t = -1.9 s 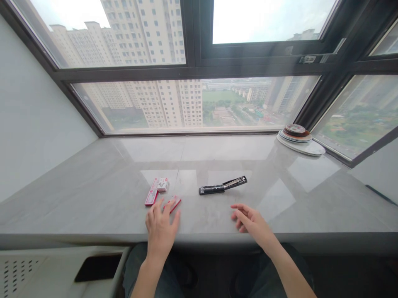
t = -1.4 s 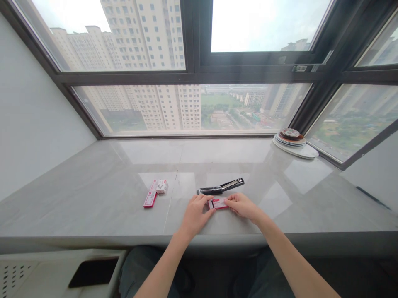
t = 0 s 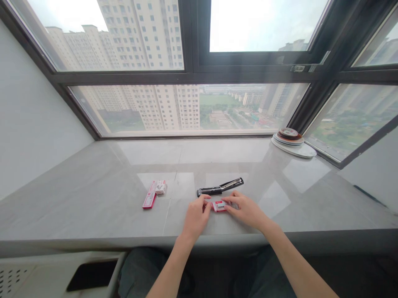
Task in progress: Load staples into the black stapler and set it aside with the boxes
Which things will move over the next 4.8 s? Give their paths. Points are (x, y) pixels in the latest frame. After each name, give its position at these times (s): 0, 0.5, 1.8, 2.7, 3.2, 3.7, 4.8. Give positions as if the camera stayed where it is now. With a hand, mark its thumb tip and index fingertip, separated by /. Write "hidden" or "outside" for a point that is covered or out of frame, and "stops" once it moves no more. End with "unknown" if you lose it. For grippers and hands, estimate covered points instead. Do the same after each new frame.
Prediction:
black stapler: (220, 188) (220, 188) (225, 196) (225, 189) (228, 200) (218, 201) (219, 200)
pink staple box: (220, 206) (222, 208) (224, 208) (224, 208) (206, 204) (212, 209) (212, 209)
pink staple box: (149, 200) (149, 200) (149, 200) (149, 200) (149, 200) (154, 200) (213, 202)
left hand: (210, 203)/(212, 199) (211, 201)/(210, 201) (207, 205)/(205, 198) (206, 207)/(218, 202) (203, 213)/(208, 197) (165, 197)/(160, 197) (218, 213)/(216, 195)
right hand: (227, 207)/(223, 201) (223, 209)/(221, 206) (235, 202)/(236, 206) (222, 188)/(224, 184) (229, 194)/(225, 190) (220, 194)/(218, 192) (220, 194)/(217, 192)

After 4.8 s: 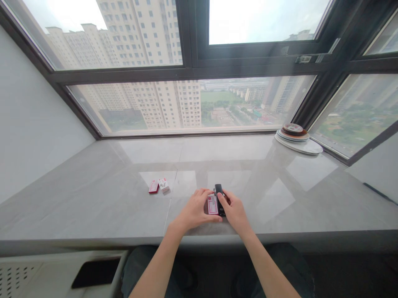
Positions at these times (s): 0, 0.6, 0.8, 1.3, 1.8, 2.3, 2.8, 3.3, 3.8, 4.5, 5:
black stapler: (220, 200) (219, 200) (219, 200) (220, 200) (220, 201) (219, 200) (268, 191) (301, 187) stops
pink staple box: (213, 214) (213, 214) (213, 214) (213, 214) (213, 214) (212, 214) (264, 206) (298, 201) (291, 197) stops
pink staple box: (213, 204) (211, 205) (211, 205) (211, 205) (213, 210) (212, 211) (265, 203) (299, 198) (293, 194) stops
pink staple box: (154, 187) (164, 206) (201, 202) (212, 204) (213, 204) (212, 205) (264, 197) (298, 193) (295, 190) stops
small white patterned box: (164, 185) (164, 185) (164, 185) (164, 185) (173, 184) (209, 189) (256, 182) (284, 178) (281, 180) stops
left hand: (219, 214)/(217, 195) (166, 213)/(167, 199) (200, 212)/(204, 194) (221, 221)/(218, 195) (173, 179)/(173, 181) (210, 189)/(208, 184) (257, 182)/(244, 173) (292, 177)/(281, 173) (211, 188)/(212, 181) (204, 203)/(203, 188) (204, 203)/(203, 188)
right hand: (221, 194)/(218, 191) (220, 195)/(218, 193) (220, 194)/(218, 192) (222, 194)/(218, 191) (217, 220)/(221, 194) (216, 218)/(214, 195) (265, 207)/(261, 199) (300, 203)/(294, 196) (255, 205)/(250, 188) (221, 202)/(223, 187) unknown

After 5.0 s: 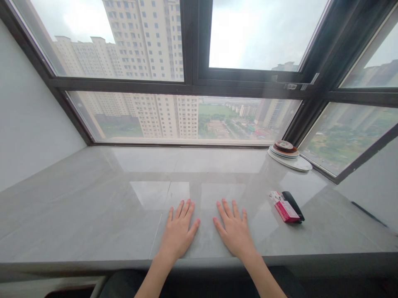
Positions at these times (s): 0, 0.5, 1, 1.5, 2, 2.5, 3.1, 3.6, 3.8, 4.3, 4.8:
black stapler: (294, 206) (294, 206) (294, 206) (294, 206) (294, 206) (290, 201) (239, 209) (216, 210) (221, 213) stops
pink staple box: (285, 216) (285, 216) (285, 216) (285, 216) (285, 216) (285, 216) (231, 222) (211, 220) (204, 219) (185, 217) (186, 215)
pink staple box: (287, 213) (287, 213) (287, 213) (287, 213) (287, 213) (286, 213) (231, 218) (196, 216) (183, 213) (158, 203) (157, 203)
pink staple box: (289, 209) (289, 209) (289, 209) (289, 209) (289, 209) (288, 209) (232, 212) (195, 212) (181, 210) (150, 204) (147, 222)
small white patterned box: (275, 197) (275, 197) (275, 197) (275, 197) (275, 197) (275, 197) (229, 201) (191, 205) (186, 203) stops

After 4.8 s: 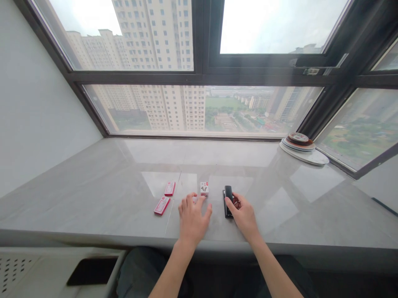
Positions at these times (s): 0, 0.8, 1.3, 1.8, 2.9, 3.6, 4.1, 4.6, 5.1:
black stapler: (228, 202) (210, 201) (227, 201) (227, 200) (227, 200) (227, 200) (217, 199) stops
pink staple box: (197, 201) (209, 219) (211, 216) (216, 214) (202, 213) (213, 215) (217, 214) (204, 217) (171, 204)
left hand: (207, 205)/(205, 197) (213, 224)/(213, 209) (203, 223)/(208, 213) (205, 222)/(207, 214) (205, 220)/(206, 211) (206, 210)/(206, 216) (212, 211)/(214, 206) (206, 218)/(205, 213) (175, 203)/(173, 198)
right hand: (228, 199)/(230, 195) (204, 202)/(206, 197) (258, 197)/(252, 199) (224, 210)/(226, 217) (206, 216)/(206, 219) (229, 214)/(232, 219) (220, 196)/(222, 192) (215, 200)/(218, 196) (216, 200)/(219, 197)

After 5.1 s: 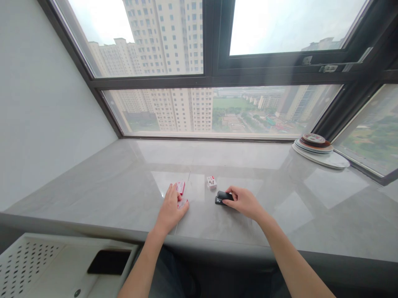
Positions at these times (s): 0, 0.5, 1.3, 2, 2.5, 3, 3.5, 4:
black stapler: (225, 199) (233, 202) (197, 200) (180, 191) stops
pink staple box: (182, 203) hidden hidden hidden (171, 197) stops
pink staple box: (180, 188) (200, 180) hidden hidden (169, 184) stops
small white patterned box: (211, 182) (211, 182) (190, 190) (174, 182) stops
left hand: (186, 202)/(184, 197) (210, 195)/(204, 179) (190, 200)/(194, 189) (174, 191)/(179, 182) (203, 202)/(207, 194) (216, 206)/(216, 192) (215, 205)/(217, 192) (217, 208)/(215, 192)
right hand: (226, 201)/(229, 198) (230, 198)/(233, 193) (196, 198)/(196, 206) (177, 190)/(178, 195) (229, 203)/(227, 192) (231, 208)/(236, 193) stops

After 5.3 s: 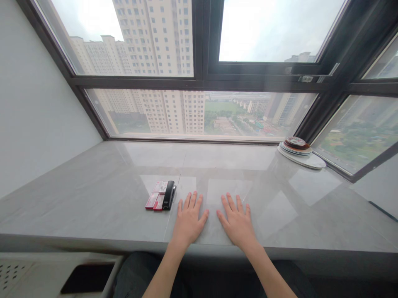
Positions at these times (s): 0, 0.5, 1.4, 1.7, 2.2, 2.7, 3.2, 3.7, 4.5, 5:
black stapler: (169, 195) (169, 195) (169, 195) (169, 195) (193, 193) (209, 191) (224, 194) stops
pink staple box: (159, 202) (159, 202) (159, 202) (159, 202) (159, 202) (159, 202) (159, 202) (184, 211) (220, 214) (217, 214)
left hand: (206, 212)/(204, 196) (206, 213)/(205, 197) (206, 216)/(205, 200) (201, 218)/(205, 201) (197, 215)/(202, 215) (208, 214)/(211, 199) (206, 212)/(205, 195) (183, 214)/(186, 205) (213, 220)/(213, 202) (213, 220)/(215, 202)

